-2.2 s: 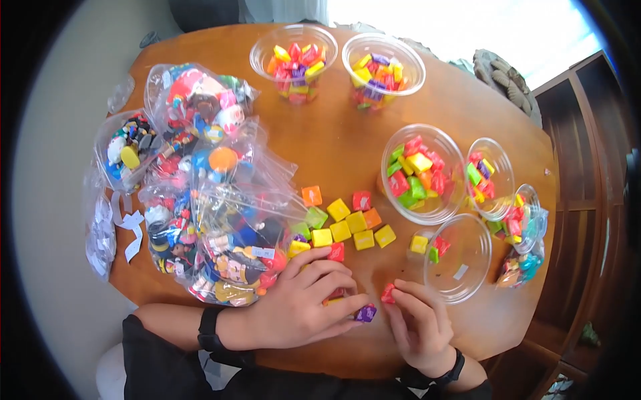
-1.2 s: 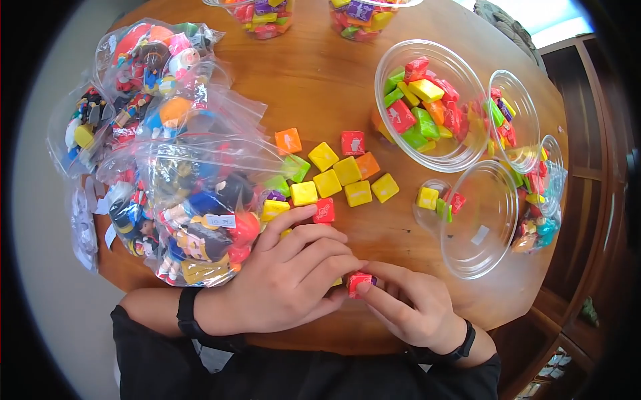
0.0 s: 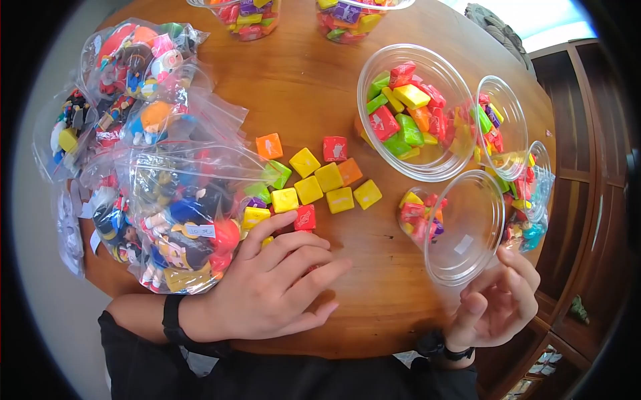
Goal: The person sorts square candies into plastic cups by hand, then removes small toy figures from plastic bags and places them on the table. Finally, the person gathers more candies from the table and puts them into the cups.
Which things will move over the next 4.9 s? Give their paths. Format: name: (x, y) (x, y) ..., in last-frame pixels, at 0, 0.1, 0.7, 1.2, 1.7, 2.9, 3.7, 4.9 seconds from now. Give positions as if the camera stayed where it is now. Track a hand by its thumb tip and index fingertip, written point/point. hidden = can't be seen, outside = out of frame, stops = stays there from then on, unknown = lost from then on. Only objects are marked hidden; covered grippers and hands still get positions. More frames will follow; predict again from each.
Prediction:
pile of square candies: (309, 186) (309, 186) (304, 210) (315, 214) (345, 230) (346, 222) stops
red wrapped candy: hidden hidden hidden hidden hidden (372, 262) (359, 269) (474, 332)
red wrapped candy: hidden hidden hidden hidden hidden (343, 281) (344, 274) (371, 273)
left hand: (328, 301)/(344, 264) (327, 304)/(347, 268) (312, 271)/(307, 204) (315, 247)/(297, 163) (328, 298)/(338, 229) (315, 276)/(337, 224) (322, 279)/(346, 228) (319, 283)/(346, 232)
right hand: (457, 298)/(509, 274) (455, 314)/(503, 292) (362, 335)/(359, 332) (355, 333)/(349, 324) (337, 314)/(325, 299) (353, 286)/(350, 255) (351, 283)/(360, 257) (433, 347)/(456, 348)

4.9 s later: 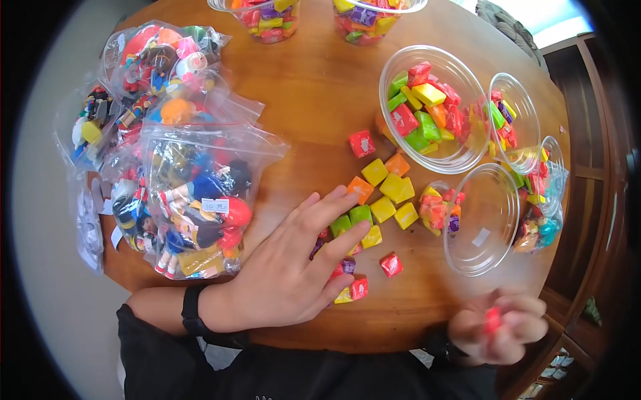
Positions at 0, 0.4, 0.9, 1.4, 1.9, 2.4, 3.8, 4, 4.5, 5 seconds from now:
red wrapped candy: (492, 322) (458, 196) (458, 196) (458, 196) hidden hidden hidden hidden hidden hidden
red wrapped candy: (392, 265) (392, 265) (397, 278) (512, 286) (461, 202) (461, 202) hidden hidden hidden hidden
red wrapped candy: (359, 289) (359, 289) (359, 289) (359, 289) (362, 287) hidden (353, 288) (363, 319) (453, 333) (462, 201)
yellow wrapped candy: (343, 295) (343, 295) (343, 295) (343, 295) (343, 295) (350, 282) hidden (350, 291) stops
left hand: (340, 275)/(368, 224) (339, 276)/(368, 225) (344, 278)/(370, 225) (343, 278)/(368, 226) (340, 279)/(374, 242) (337, 271)/(369, 239) (338, 286)/(350, 277) (341, 318)/(358, 312) (345, 279)/(365, 243) (329, 257)/(352, 234)
right hand: (451, 339)/(474, 339) (417, 329)/(415, 318) (393, 282)/(394, 268) (476, 291)/(494, 299) (369, 306)/(349, 284) (372, 286)/(375, 262) (405, 327)/(406, 324) (368, 323)/(371, 309) (423, 341)/(445, 331) (490, 283)/(503, 275)

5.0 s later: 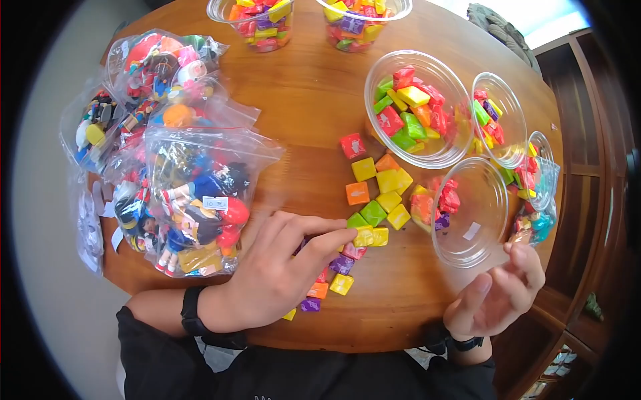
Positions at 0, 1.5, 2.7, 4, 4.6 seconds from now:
pile of square candies: (361, 222) (366, 222) (381, 200) stops
yellow wrapped candy: (342, 284) (342, 284) (341, 285) (439, 293) (440, 221)
yellow square candy: (364, 236) (364, 236) (364, 236) (364, 236) (375, 221)
left hand: (323, 255)/(345, 232) (334, 270)/(345, 236) (346, 312)/(373, 284) (350, 308)/(373, 283) (338, 279)/(367, 257)
right hand: (481, 276)/(494, 266) (486, 280)/(526, 236) (485, 270)/(512, 244) (419, 299)/(424, 292) (436, 280)/(455, 274)

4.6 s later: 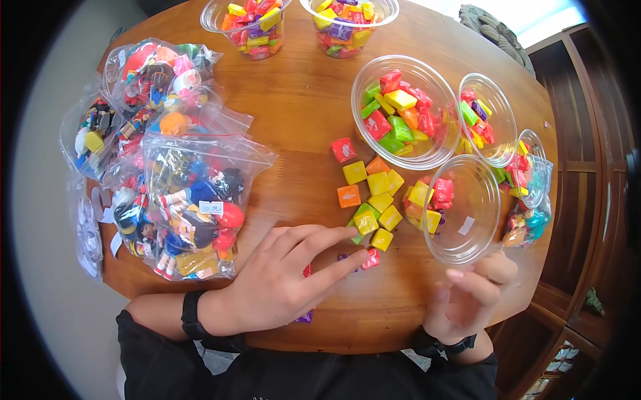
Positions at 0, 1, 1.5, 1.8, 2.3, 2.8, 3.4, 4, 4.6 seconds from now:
pile of square candies: (369, 203) (369, 203) (369, 203) (369, 203) (369, 203) (369, 203) (369, 203) (369, 203) (351, 222)
purple wrapped candy: (345, 259) (369, 325) (448, 211) stops
yellow square candy: (366, 222) (364, 221) (370, 227) (359, 261) (356, 303) (386, 321) (439, 207) stops
left hand: (332, 280)/(360, 259) (333, 313)/(352, 306) (335, 283)/(369, 258) (334, 288)/(355, 275) (332, 305)/(336, 301) (342, 308)/(355, 287) (342, 321)/(368, 282) (341, 290)/(352, 250) (314, 305)/(329, 200)
right hand: (429, 279)/(446, 273) (381, 323)/(377, 320) (458, 278)/(502, 249) (443, 289)/(490, 273) (379, 328)/(384, 325) (396, 328)/(391, 321) (450, 282)/(464, 283) (398, 346)/(392, 349) (325, 348)/(292, 327)

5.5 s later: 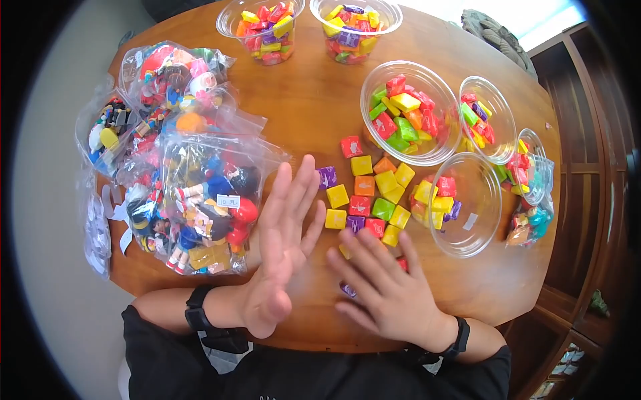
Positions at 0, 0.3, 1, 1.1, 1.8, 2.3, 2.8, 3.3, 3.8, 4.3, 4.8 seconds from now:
pile of square candies: (367, 205) (362, 196) (359, 181) (359, 180) (358, 172) (347, 187) (337, 207) (347, 213) (363, 214) (366, 215) (356, 204)
left hand: (272, 297)/(284, 162) (323, 265)/(292, 168) (332, 242)/(320, 179) (333, 235)/(323, 175) (354, 179)/(357, 129) (355, 187)/(366, 157) (344, 185)/(360, 157) (343, 179)/(363, 156) (340, 185)/(363, 159) stops
right hand: (339, 306)/(330, 259) (378, 264)/(367, 230) (337, 281)/(359, 232) (334, 278)/(364, 225) (333, 268)/(377, 204) (332, 274)/(359, 207) (334, 271)/(369, 197) (337, 269)/(363, 191) (349, 239)/(383, 178) (360, 229)/(396, 178) (350, 253)/(381, 191)

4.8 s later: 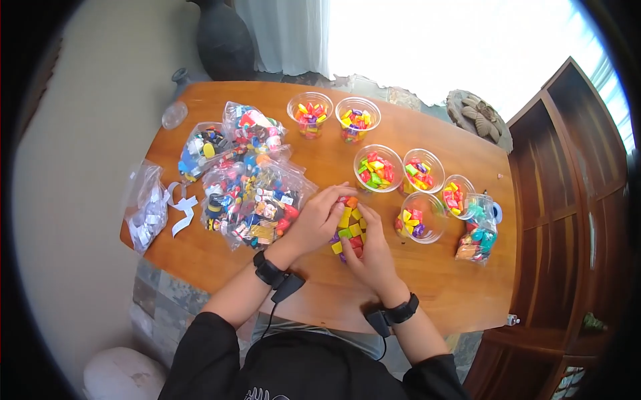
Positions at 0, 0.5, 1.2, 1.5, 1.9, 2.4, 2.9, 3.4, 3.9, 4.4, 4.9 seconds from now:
pile of square candies: (350, 228) (333, 229) (341, 226) (344, 225) (348, 227) (348, 229) (345, 230) stops
left hand: (341, 203)/(353, 193) (332, 202)/(345, 188) (340, 206)/(348, 198) (339, 207)/(347, 197) (341, 210)/(347, 193) (360, 217)/(363, 207) (388, 221)/(397, 201) (323, 246)/(329, 219) (328, 238)/(329, 215) (315, 232)/(325, 214) (322, 239)/(327, 218)
right hand: (344, 240)/(361, 204) (323, 245)/(338, 206) (331, 242)/(344, 207) (333, 242)/(346, 206) (349, 235)/(355, 205) (346, 235)/(355, 207) (346, 239)/(355, 208) (343, 236)/(356, 206) stops

